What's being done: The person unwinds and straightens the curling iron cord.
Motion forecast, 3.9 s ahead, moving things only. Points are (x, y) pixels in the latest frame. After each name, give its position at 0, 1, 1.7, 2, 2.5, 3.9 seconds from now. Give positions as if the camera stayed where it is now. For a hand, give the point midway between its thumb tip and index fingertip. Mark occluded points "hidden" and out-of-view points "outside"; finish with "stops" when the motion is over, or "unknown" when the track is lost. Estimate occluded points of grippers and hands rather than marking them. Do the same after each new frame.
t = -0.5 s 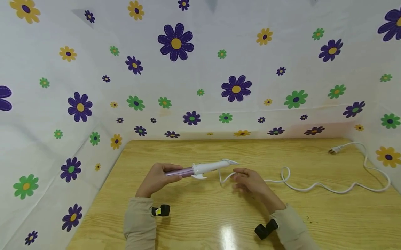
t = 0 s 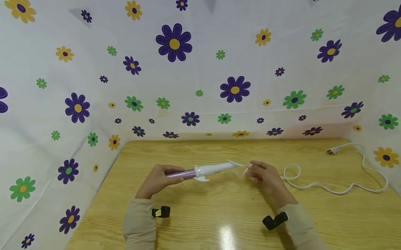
white and pink curling iron: (200, 171) (197, 173) (186, 178) (188, 182) (192, 185) (180, 182)
white curling iron power cord: (316, 184) (322, 187) (326, 186) (326, 183) (327, 184) (312, 183)
left hand: (186, 174) (183, 175) (173, 179) (175, 182) (186, 181) (176, 184)
right hand: (249, 163) (279, 155) (283, 168) (281, 171) (280, 171) (309, 181)

